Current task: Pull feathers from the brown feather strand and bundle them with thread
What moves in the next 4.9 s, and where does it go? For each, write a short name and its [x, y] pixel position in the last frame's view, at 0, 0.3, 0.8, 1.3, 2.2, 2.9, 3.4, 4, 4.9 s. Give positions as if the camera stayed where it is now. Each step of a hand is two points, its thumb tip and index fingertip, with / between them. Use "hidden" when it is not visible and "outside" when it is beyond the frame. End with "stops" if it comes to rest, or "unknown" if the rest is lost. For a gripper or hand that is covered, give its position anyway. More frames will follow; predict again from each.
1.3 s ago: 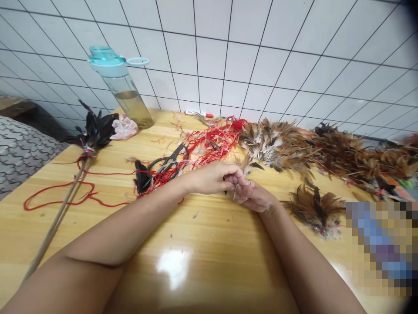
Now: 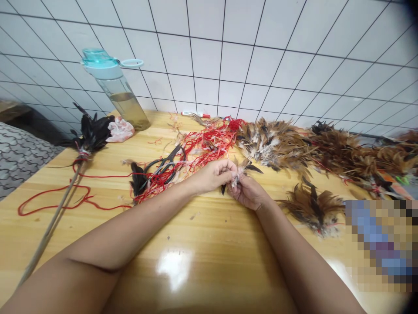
left hand: [241, 175]/[235, 176] [238, 172]/[234, 174] [236, 182]/[236, 174] [234, 182]/[238, 185] [237, 174]/[233, 171] [235, 170]/[234, 171] [233, 172]/[231, 175] [236, 172]/[234, 174] [234, 177]/[233, 174]
right hand: [235, 169]/[233, 181] [235, 170]/[233, 180] [234, 165]/[233, 176] [231, 170]/[233, 178] [233, 167]/[233, 180] [230, 171]/[234, 177] [233, 173]/[231, 167] [241, 171]/[238, 175] [233, 174]/[232, 172]

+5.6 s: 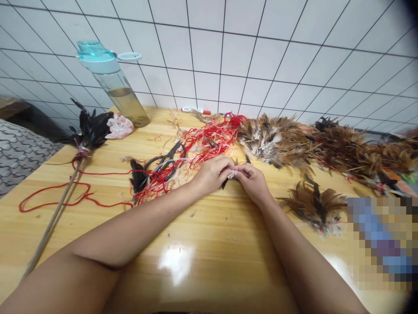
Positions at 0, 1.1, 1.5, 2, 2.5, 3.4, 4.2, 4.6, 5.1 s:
small tied brown feather bundle: [235, 170] [237, 169] [242, 168] [233, 168] [236, 168] [231, 173] [245, 161] [241, 163] [236, 161]
left hand: [232, 169]/[234, 172] [234, 169]/[230, 169] [232, 175]/[232, 177] [233, 163]/[227, 165] [235, 166]/[228, 167] [233, 160]/[224, 163] [236, 183]/[237, 188] [237, 173]/[234, 167] [236, 165]/[233, 162]
right hand: [233, 171]/[232, 171] [239, 168]/[240, 170] [249, 164]/[249, 167] [237, 174]/[239, 176] [233, 179]/[231, 176] [235, 174]/[240, 184] [241, 175]/[240, 174] [237, 175]/[237, 173] [232, 178]/[233, 179]

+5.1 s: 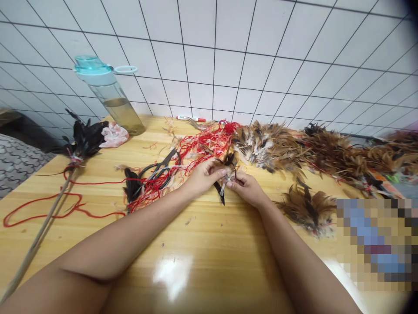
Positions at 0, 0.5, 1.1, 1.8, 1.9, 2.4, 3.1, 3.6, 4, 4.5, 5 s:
small tied brown feather bundle: [229, 167] [237, 161] [229, 167] [230, 166] [229, 166] [235, 163] [353, 214] [317, 211] [326, 213] [323, 212] [328, 209]
left hand: [229, 171]/[226, 168] [228, 171]/[227, 170] [230, 178]/[226, 174] [231, 178]/[225, 174] [231, 180]/[225, 175] [225, 171]/[225, 169] [224, 177]/[227, 176] [223, 178]/[227, 178] stops
right hand: [226, 184]/[228, 185] [234, 175]/[233, 180] [225, 182]/[228, 185] [228, 181]/[231, 183] [227, 181]/[230, 183] [232, 177]/[235, 181] [353, 239]/[362, 257] [323, 230]/[326, 234] [328, 227]/[333, 232] [326, 223]/[331, 231] [337, 218]/[344, 210]

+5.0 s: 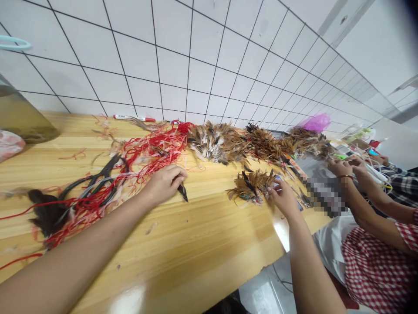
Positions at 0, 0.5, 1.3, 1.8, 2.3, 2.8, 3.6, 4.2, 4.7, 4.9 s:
black feather: [183, 192] [183, 192] [183, 192] [183, 192] [172, 160] [189, 175] [196, 165] [182, 161] [186, 165] [184, 167]
left hand: [183, 177]/[185, 179] [183, 177]/[185, 179] [176, 168]/[181, 166] [182, 192]/[185, 191] [168, 162]/[169, 165] [184, 174]/[185, 178] [195, 177]/[197, 177] [188, 166]/[181, 173] [195, 173]/[191, 175] [196, 175]/[192, 173]
right hand: [269, 187]/[272, 181] [265, 192]/[270, 178] [251, 180]/[249, 179] [202, 177]/[200, 179] [202, 178]/[200, 179] [194, 184]/[190, 172] [197, 176]/[196, 184] [195, 178]/[194, 182] [194, 179]/[192, 183] [196, 177]/[195, 181]

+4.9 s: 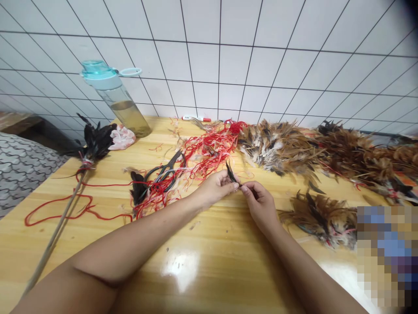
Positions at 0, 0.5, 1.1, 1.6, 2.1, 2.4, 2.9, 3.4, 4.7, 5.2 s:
black feather: [231, 173] [242, 169] [238, 173] [234, 169] [241, 176] [240, 177] [278, 163] [276, 163] [266, 167] [267, 167]
left hand: [243, 186]/[239, 182] [243, 184]/[239, 179] [243, 185]/[237, 186] [242, 184]/[235, 183] [244, 192]/[236, 190] [243, 191]/[235, 189] [247, 175]/[251, 173] [250, 166]/[248, 164] [258, 173]/[251, 175] [260, 178]/[253, 177]
right hand: [242, 187]/[240, 191] [252, 182]/[249, 185] [239, 190]/[237, 193] [240, 188]/[236, 187] [236, 193]/[236, 200] [235, 193]/[236, 201] [267, 175]/[261, 178] [263, 175]/[256, 178] [254, 180]/[251, 186] [252, 181]/[250, 187]

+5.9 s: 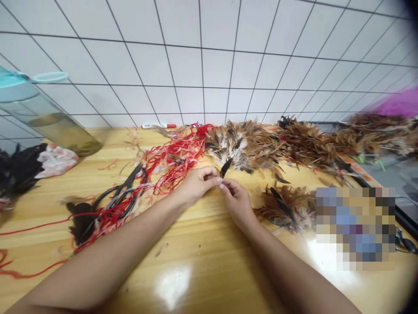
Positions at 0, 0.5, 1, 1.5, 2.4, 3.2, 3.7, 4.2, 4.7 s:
black feather: [225, 167] [238, 162] [239, 162] [239, 162] [247, 162] [247, 161] [249, 161] [246, 162] [245, 164]
left hand: [224, 180]/[217, 182] [213, 165]/[216, 164] [218, 164]/[220, 166] [227, 171]/[226, 171] [213, 156]/[215, 158] [227, 164]/[231, 165] [234, 168]/[235, 170] [233, 171]/[230, 171] [236, 174]/[230, 174]
right hand: [220, 185]/[217, 186] [229, 176]/[229, 180] unknown

